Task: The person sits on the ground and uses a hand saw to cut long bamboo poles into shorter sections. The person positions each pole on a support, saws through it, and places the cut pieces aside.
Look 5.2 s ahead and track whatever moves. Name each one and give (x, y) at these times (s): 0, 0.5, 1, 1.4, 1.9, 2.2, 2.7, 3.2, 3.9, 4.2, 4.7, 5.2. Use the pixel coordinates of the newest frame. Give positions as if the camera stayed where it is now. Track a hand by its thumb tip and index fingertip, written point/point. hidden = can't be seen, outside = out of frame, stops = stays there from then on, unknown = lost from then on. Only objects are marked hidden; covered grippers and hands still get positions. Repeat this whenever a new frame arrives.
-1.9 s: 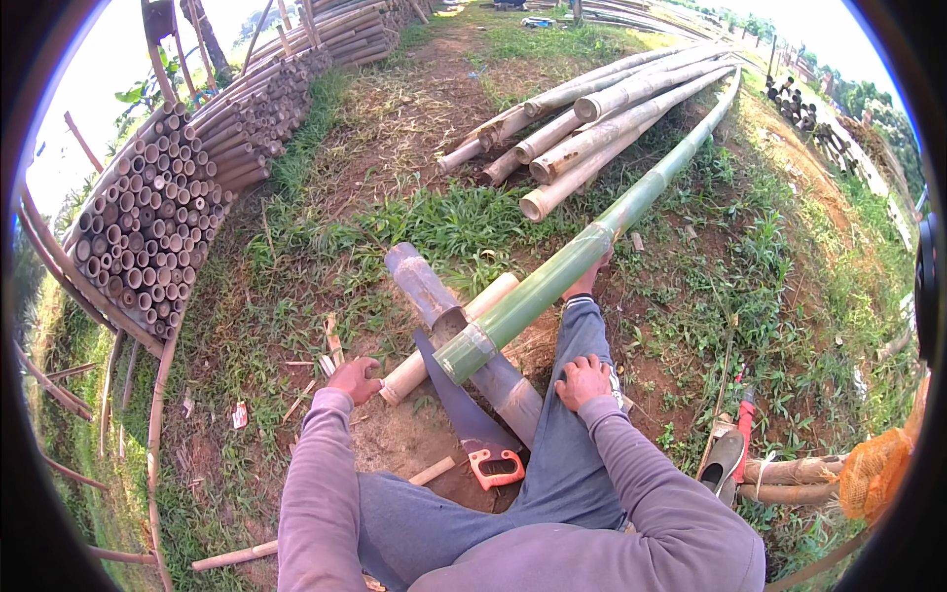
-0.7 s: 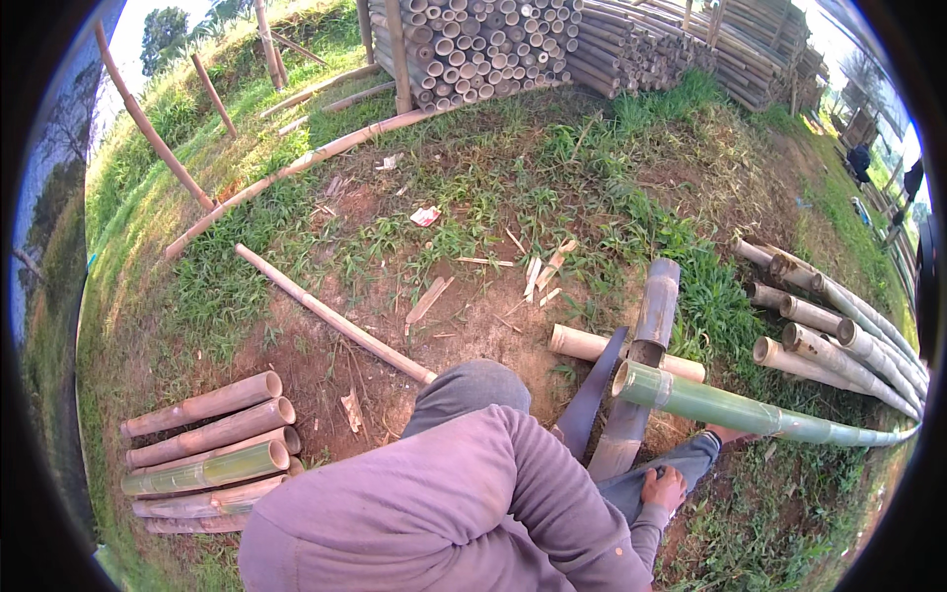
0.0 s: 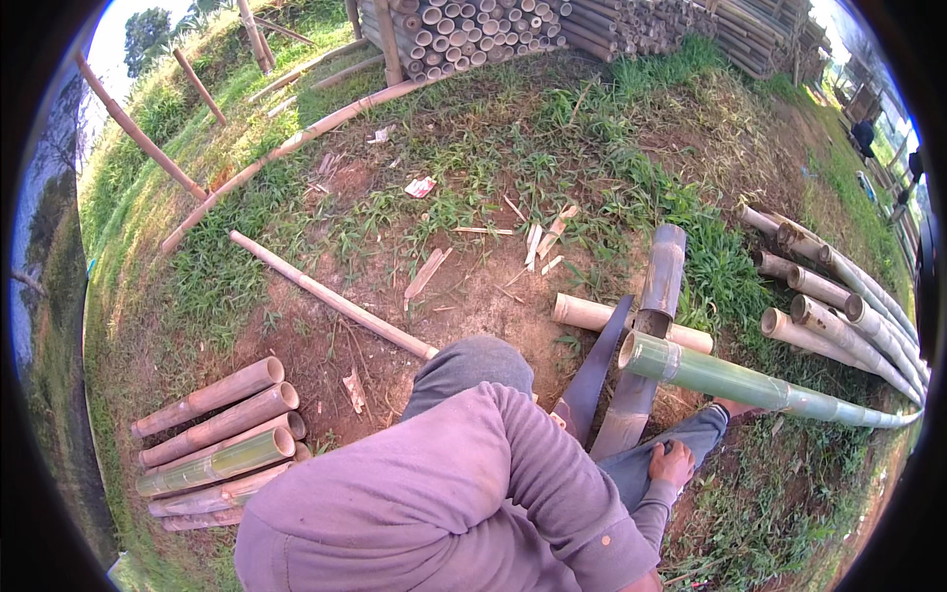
long green bamboo pole: (769, 394) (769, 394) (769, 394) (769, 394) (775, 396) (775, 378) (657, 328) (629, 315) (514, 270) stops
pale split bamboo measuring strip: (334, 300) (334, 300) (334, 300) (334, 300) (334, 300) (334, 300) (334, 300) (334, 300) (363, 298) (358, 295) (339, 241) (338, 223)
left hand: outside outside outside outside (631, 381)/(665, 333) (600, 345)/(642, 293) (309, 232)/(304, 185) (377, 223)/(395, 224) (424, 325)/(413, 302) (412, 338)/(421, 318) (418, 288)/(417, 268) (410, 272)/(408, 248)
right hand: (657, 448)/(673, 444) (656, 447)/(672, 443) (656, 449)/(670, 444) (655, 448)/(669, 444) (643, 443)/(657, 442) (661, 429)/(672, 431) (768, 365)/(754, 348) (470, 327)/(484, 308) (511, 394)/(518, 389) (522, 388)/(528, 377) (522, 337)/(526, 314) (511, 311)/(512, 287)

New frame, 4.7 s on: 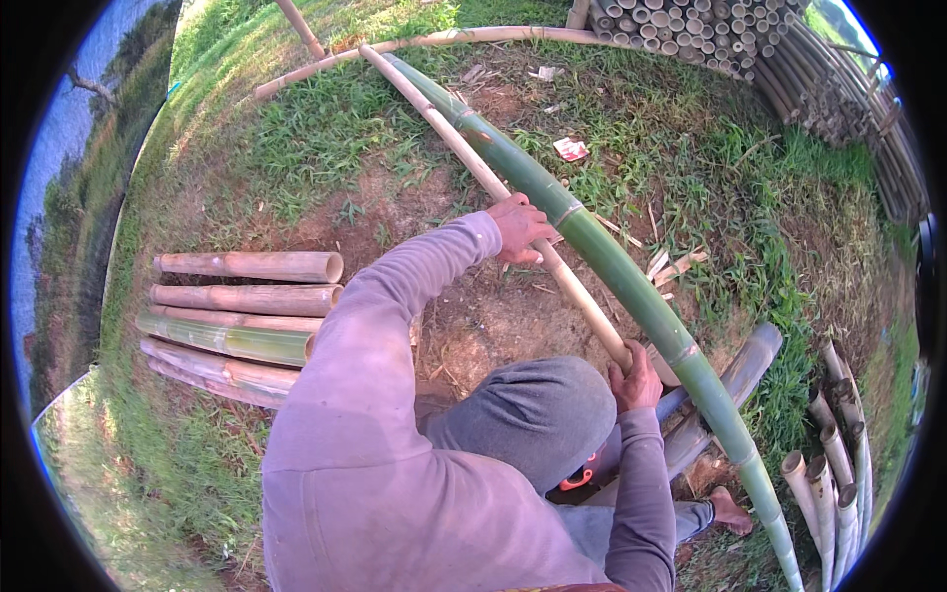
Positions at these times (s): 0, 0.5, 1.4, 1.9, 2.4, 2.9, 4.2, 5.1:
long green bamboo pole: (636, 293) (636, 293) (694, 374) (691, 364) (688, 356) (696, 378) stops
hand saw with orange handle: (610, 444) (610, 444) (618, 439) (618, 435) (651, 469) (631, 478) (629, 400) (687, 476)
pale split bamboo measuring strip: (500, 192) (504, 174) (580, 222) (567, 201) (564, 205) (588, 227) (574, 228) (518, 267)
left hand: (536, 262)/(543, 239) (532, 238)/(541, 212) (603, 310)/(638, 271) (645, 314)/(651, 285) (641, 305)/(653, 287) (636, 307)/(648, 289) (636, 306)/(649, 287) (604, 293)/(639, 274)
right hand: (610, 365)/(626, 345) (614, 334)/(627, 312) (547, 451)/(569, 448) (549, 451)/(560, 461) (613, 520)/(615, 515) (585, 565)/(600, 557) (590, 416)/(589, 420) (620, 501)/(629, 500)

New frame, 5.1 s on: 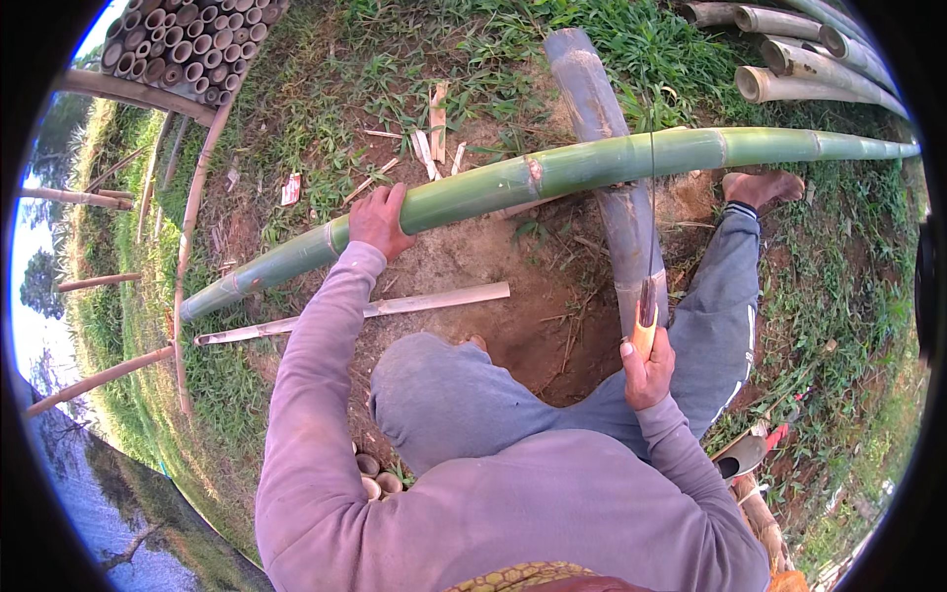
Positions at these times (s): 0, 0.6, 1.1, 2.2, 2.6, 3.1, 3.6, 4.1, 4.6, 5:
long green bamboo pole: (555, 172) (575, 168) (560, 165) (553, 168) stops
hand saw with orange handle: (651, 252) (614, 233) (604, 215) (617, 253) (615, 269) (613, 262) (577, 153) (605, 250) (613, 267) (615, 283)
left hand: (410, 234)/(403, 190) (477, 223)/(467, 177) (478, 218)/(461, 175) (477, 219)/(460, 176) (474, 218)/(457, 177) (473, 214)/(454, 173) (475, 219)/(460, 174) stops
right hand: (623, 345)/(634, 331) (629, 321)/(645, 294) (620, 302)/(639, 282) (633, 327)/(643, 320) (630, 355)/(641, 344) (632, 341)/(639, 337) (597, 209)/(619, 182) (629, 333)/(656, 294) (635, 352)/(660, 313) (632, 370)/(660, 331)

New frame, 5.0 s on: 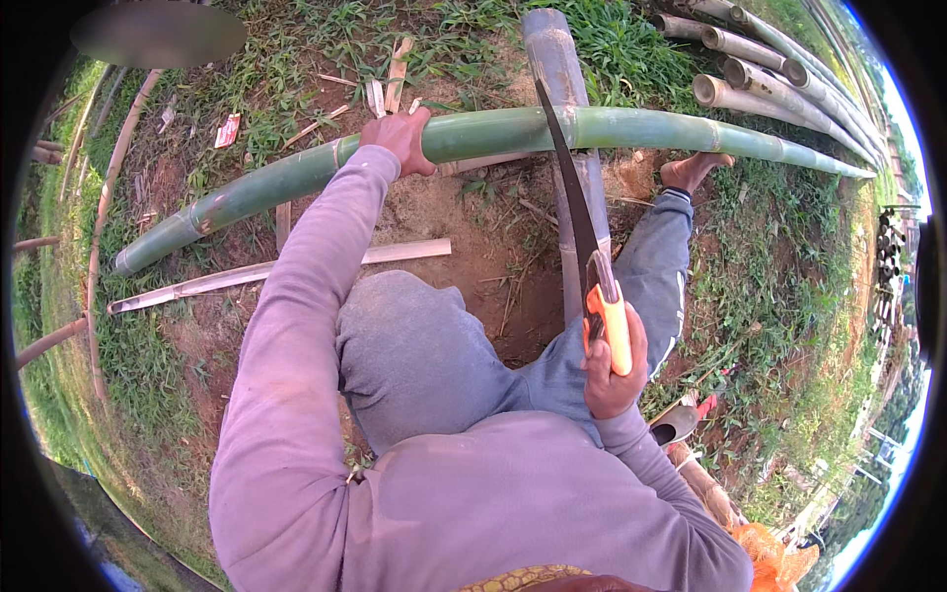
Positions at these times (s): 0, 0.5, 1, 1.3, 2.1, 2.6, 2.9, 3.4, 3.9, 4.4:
hand saw with orange handle: (584, 237) (583, 239) (586, 239) (577, 132) (588, 242) (590, 241) (567, 137) (566, 129) (564, 117) (565, 119)
right hand: (599, 321)/(624, 286) (596, 323)/(620, 288) (599, 324)/(627, 290) (582, 197)/(607, 166) (596, 313)/(621, 279) (593, 318)/(615, 284) (580, 210)/(604, 180) (577, 204)/(599, 176) (569, 182)/(591, 157) (570, 180)/(589, 154)

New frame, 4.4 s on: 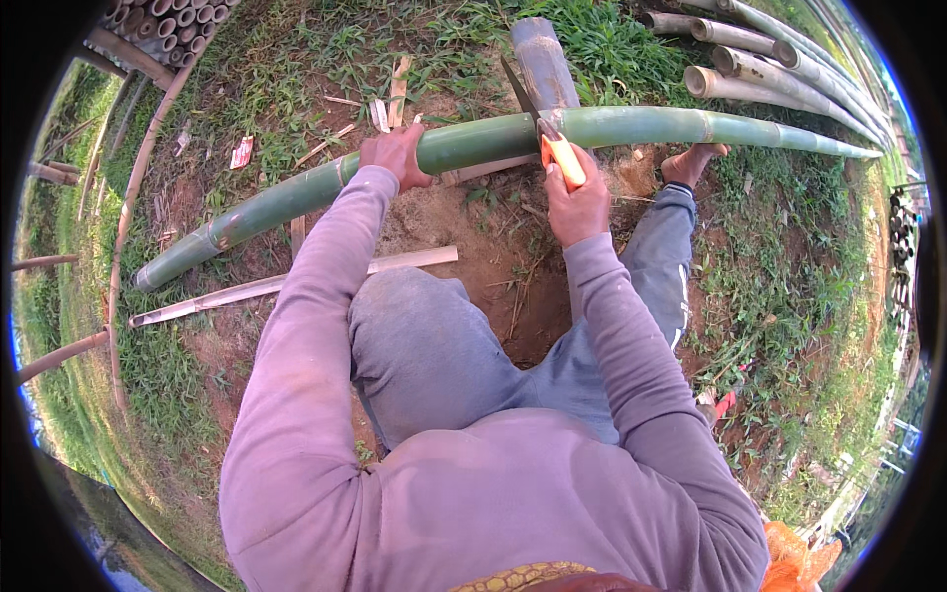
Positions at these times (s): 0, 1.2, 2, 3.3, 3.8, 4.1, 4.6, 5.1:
long green bamboo pole: (506, 136) (504, 135) (509, 133) (543, 130) (544, 128) (534, 131) (666, 123) (666, 123)
short green bamboo section: hidden hidden hidden hidden hidden hidden (344, 202) (287, 269)
hand saw with orange handle: (540, 121) (565, 251) (539, 129) (557, 153) (555, 152) (570, 231) (584, 242) (486, 237)
left hand: (425, 178)/(413, 138) (415, 183)/(406, 141) (421, 180)/(410, 138) (421, 180)/(409, 141) (418, 179)/(408, 138) (413, 184)/(404, 144) (421, 204)/(417, 161) (403, 266)/(380, 214)
right hand: (551, 179)/(568, 152) (574, 318)/(594, 282) (544, 192)/(564, 164) (554, 220)/(574, 192) (553, 221)/(575, 192) (576, 302)/(600, 262) (582, 320)/(610, 282) (545, 219)/(527, 220)

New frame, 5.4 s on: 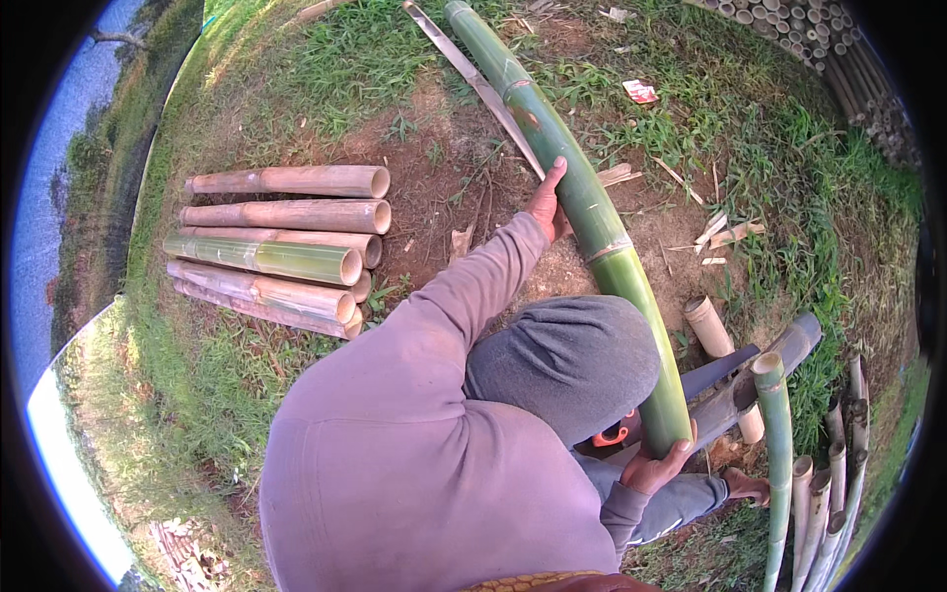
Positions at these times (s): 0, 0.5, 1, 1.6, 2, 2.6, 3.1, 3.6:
long green bamboo pole: (780, 459) (780, 459) (780, 459) (780, 459) (780, 459) (780, 459) (782, 516) (775, 400)
short green bamboo section: (589, 207) (467, 203) (320, 228) (298, 233) (270, 234) hidden hidden (348, 235)
left hand: (561, 161)/(566, 169) (431, 164)/(435, 166) (320, 203)/(301, 207) (490, 254)/(493, 209) (352, 227)/(340, 198) (723, 367)/(777, 358) (705, 332)/(746, 320) (478, 45)/(480, 4)
right hand: (693, 442)/(692, 416) (703, 326)/(674, 315) (637, 300)/(641, 295) (609, 388)/(614, 378) (593, 392)/(605, 384) (590, 388)/(601, 380) (648, 406)/(653, 401) (777, 447)/(771, 425)

